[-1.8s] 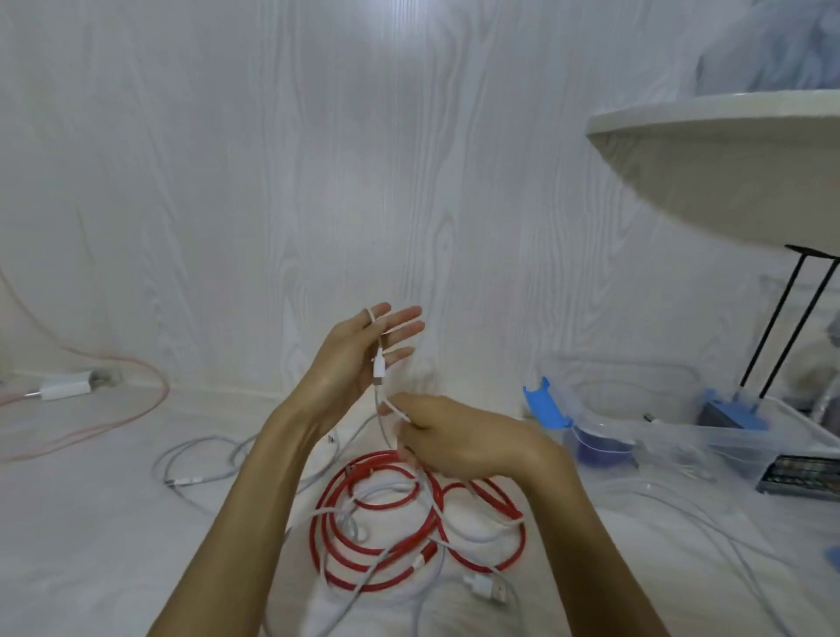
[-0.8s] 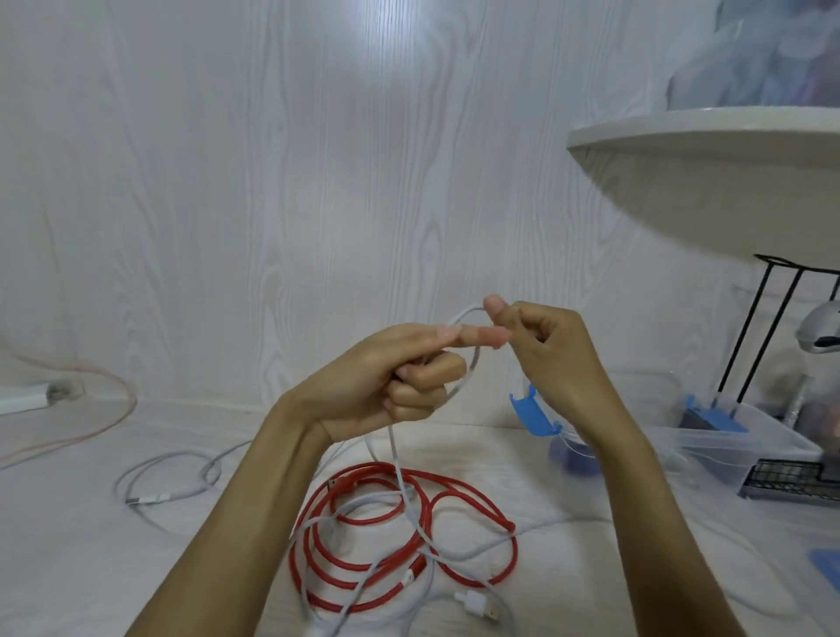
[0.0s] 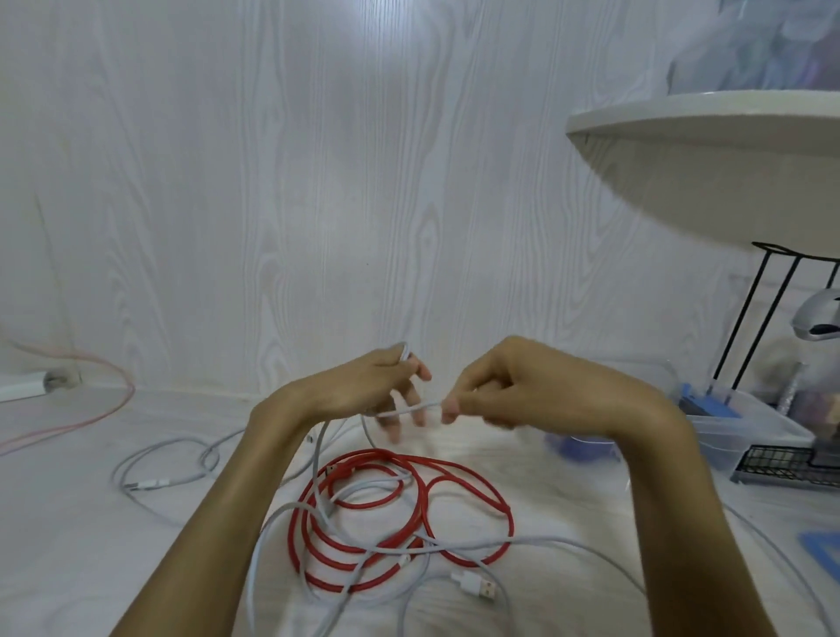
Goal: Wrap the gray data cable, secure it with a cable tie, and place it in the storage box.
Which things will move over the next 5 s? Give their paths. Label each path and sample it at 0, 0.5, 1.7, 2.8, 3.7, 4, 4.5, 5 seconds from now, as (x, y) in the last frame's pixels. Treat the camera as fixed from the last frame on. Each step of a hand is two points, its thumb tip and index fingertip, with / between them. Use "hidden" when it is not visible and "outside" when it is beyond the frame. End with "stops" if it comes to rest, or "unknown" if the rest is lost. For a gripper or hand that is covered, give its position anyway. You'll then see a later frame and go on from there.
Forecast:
gray data cable: (402, 394) (450, 353) (389, 367) (417, 427) (310, 332) (364, 336) (396, 310) (367, 290)
left hand: (422, 354)/(434, 379) (463, 312)/(463, 342) (400, 295)/(417, 327) (453, 394)/(437, 447) (301, 305)/(280, 310) (356, 294)/(336, 311) (386, 256)/(370, 275) (394, 275)/(446, 316)
right hand: (432, 400)/(436, 425) (482, 297)/(525, 353) (423, 353)/(435, 359) (477, 430)/(454, 435) (551, 311)/(551, 329) (507, 394)/(534, 356) (444, 309)/(429, 348) (404, 392)/(381, 406)

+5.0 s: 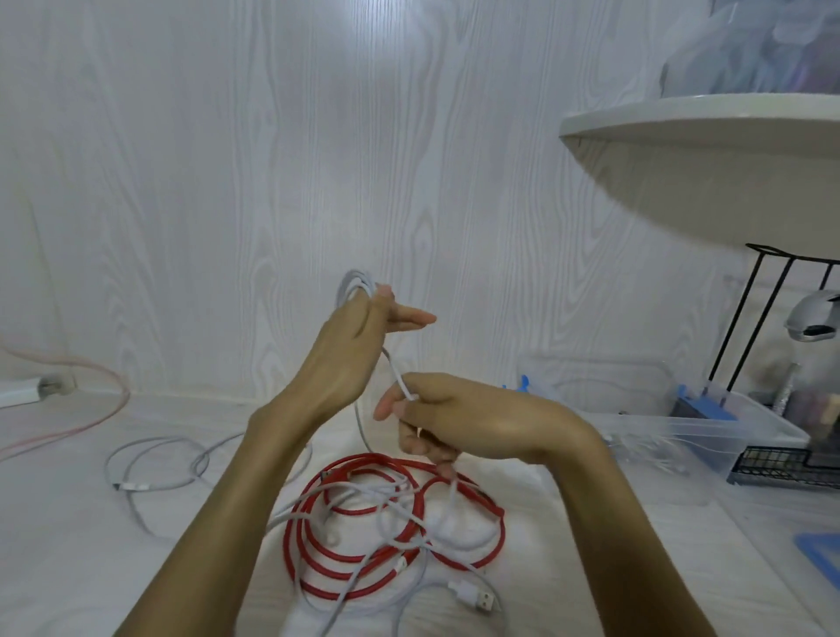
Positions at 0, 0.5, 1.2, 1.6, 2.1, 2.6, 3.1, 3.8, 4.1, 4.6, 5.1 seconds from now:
gray data cable: (360, 296) (403, 337) (433, 378) (390, 313) (361, 328) (403, 430) (420, 319) (355, 358) (388, 413) (398, 369) (391, 356)
left hand: (387, 280)/(440, 321) (440, 334)/(442, 379) (465, 348)/(450, 377) (380, 251)/(401, 253) (404, 331)/(409, 359) (451, 408)/(419, 450) (417, 258)/(424, 275) (392, 362)/(387, 391) (420, 407)/(385, 437) (414, 322)/(382, 341) (404, 297)/(365, 325)
right hand: (397, 398)/(374, 412) (410, 414)/(399, 433) (470, 359)/(458, 351) (407, 385)/(390, 365) (415, 401)/(408, 419) (481, 405)/(473, 383) (445, 318)/(432, 341) (414, 394)/(399, 419) (445, 395)/(455, 389) (459, 334)/(466, 361) (464, 318)/(451, 336)

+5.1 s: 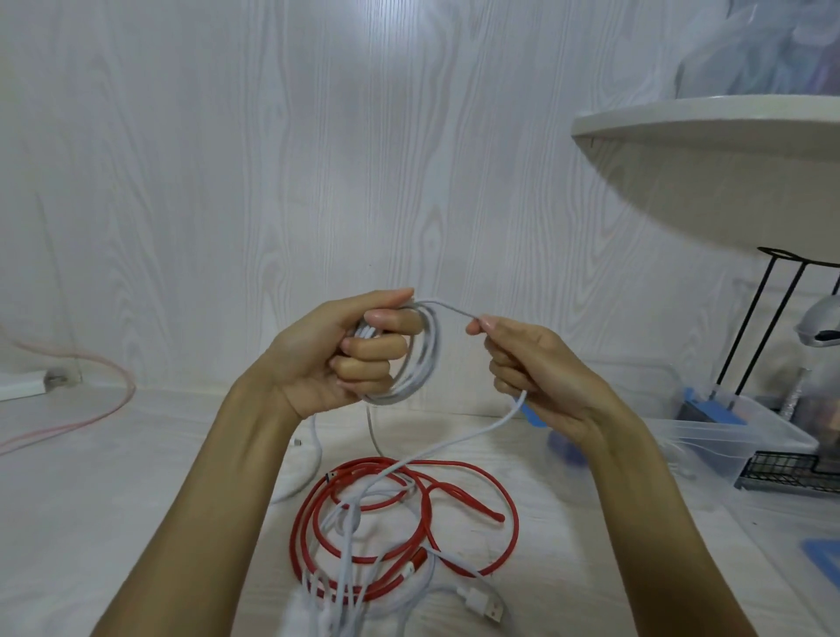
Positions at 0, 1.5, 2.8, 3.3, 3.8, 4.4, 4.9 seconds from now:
gray data cable: (403, 355) (410, 389) (386, 421) (439, 348) (418, 312) (437, 316) (438, 321)
left hand: (418, 295)/(379, 323) (454, 384)/(423, 411) (442, 380)/(417, 440) (444, 286)/(429, 317) (378, 255)/(367, 318) (400, 264)/(413, 339) (402, 282)/(428, 318)
right hand: (476, 317)/(462, 335) (455, 354)/(481, 361) (461, 404)/(462, 411) (489, 312)/(476, 329) (434, 325)/(405, 318) (457, 315)/(425, 338) (464, 300)/(443, 334)

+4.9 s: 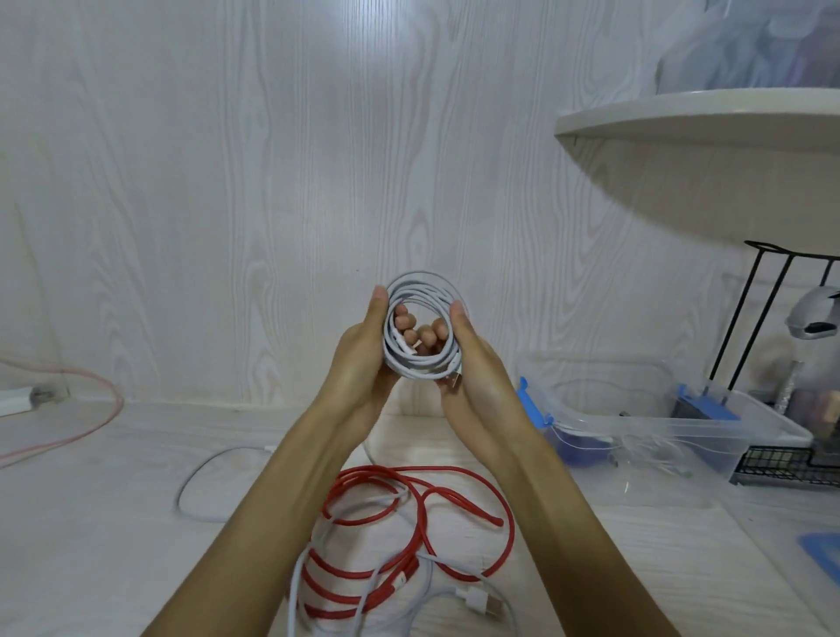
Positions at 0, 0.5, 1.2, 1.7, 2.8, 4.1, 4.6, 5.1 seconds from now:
gray data cable: (423, 326) (416, 336) (424, 376) (415, 427) (479, 482) (809, 605) (715, 598) (609, 534)
gray cable tie: hidden hidden hidden outside outside outside outside (815, 610)
left hand: (385, 287)/(412, 323) (371, 303)/(392, 350) (397, 335)/(452, 363) (383, 332)/(365, 411) (439, 415)/(468, 446) (792, 491)/(813, 572) (754, 473)/(742, 578) (654, 485)/(627, 540)
right hand: (448, 303)/(427, 339) (441, 299)/(429, 382) (432, 452)/(432, 404) (487, 415)/(515, 324) (505, 434)/(488, 459) outside (768, 528)/(732, 517) (678, 530)/(665, 543)

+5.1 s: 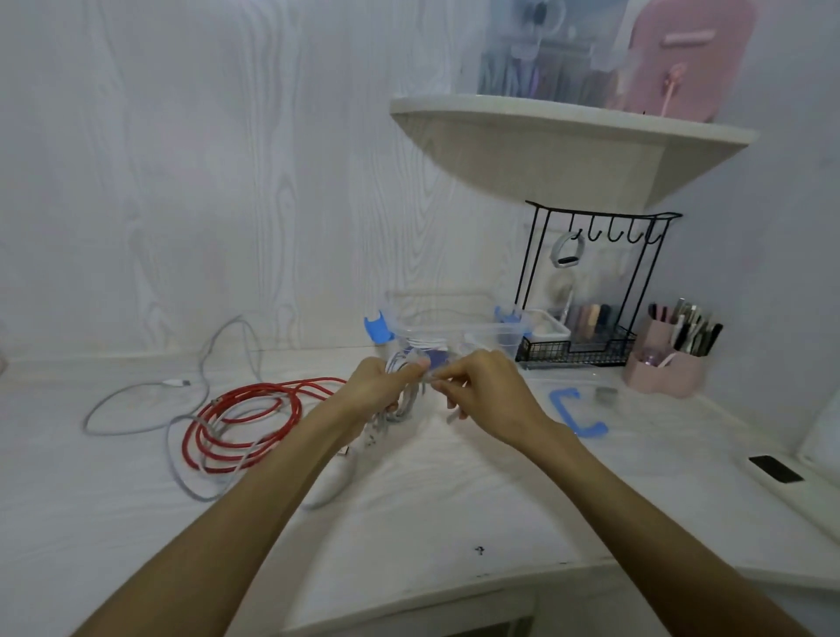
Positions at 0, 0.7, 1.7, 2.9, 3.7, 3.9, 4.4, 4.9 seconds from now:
gray data cable: (400, 387) (442, 386) (397, 405) (357, 416) (360, 415) (368, 415) (371, 409) (378, 407)
gray cable tie: (430, 374) (505, 365) (460, 391) (379, 385) (372, 398) (380, 397) (377, 396) (349, 383)
left hand: (427, 357)/(410, 389) (484, 381)/(468, 382) (427, 390)/(404, 422) (359, 363)/(315, 397) (376, 356)/(322, 398) (386, 358)/(334, 403) (384, 348)/(328, 393) (373, 310)/(346, 384)
right hand: (433, 376)/(430, 387) (515, 362)/(507, 362) (429, 381)/(423, 383) (384, 387)/(385, 392) (383, 404)/(383, 413) (374, 411)/(376, 416) (381, 404)/(397, 398) (388, 392)/(359, 387)

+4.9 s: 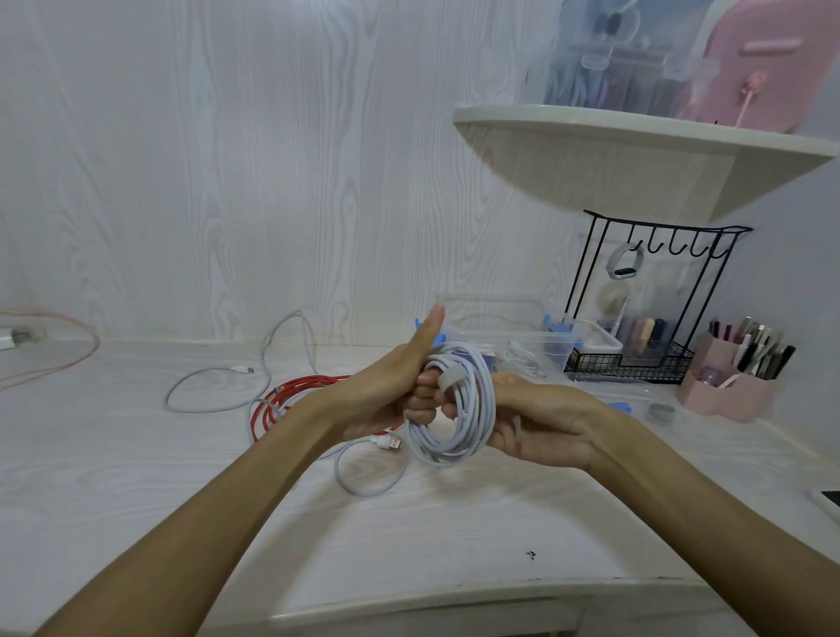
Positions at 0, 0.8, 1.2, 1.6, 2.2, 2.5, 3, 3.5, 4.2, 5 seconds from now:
gray data cable: (450, 405) (459, 407) (436, 385) (439, 398) (421, 397) (418, 396) (421, 409) (428, 410) (441, 394) (440, 400)
gray cable tie: (454, 378) (516, 389) (480, 375) (465, 361) (436, 355) (431, 359) (439, 377) (427, 369) (452, 354) (448, 365)
left hand: (451, 312)/(420, 380) (470, 385)/(461, 399) (452, 357)/(462, 334) (459, 360)/(464, 364) (427, 349)/(428, 356) (421, 352)/(425, 347) (430, 357)/(441, 369) (416, 360)/(435, 361) (430, 342)/(454, 344) (431, 354)/(452, 350)
right hand: (459, 391)/(431, 384) (487, 373)/(452, 366) (501, 421)/(452, 362) (467, 345)/(452, 352) (435, 352)/(434, 342) (428, 353)/(432, 338) (441, 365)/(437, 351) (426, 377)/(430, 360) (444, 361)/(486, 321) (445, 352)/(444, 382)

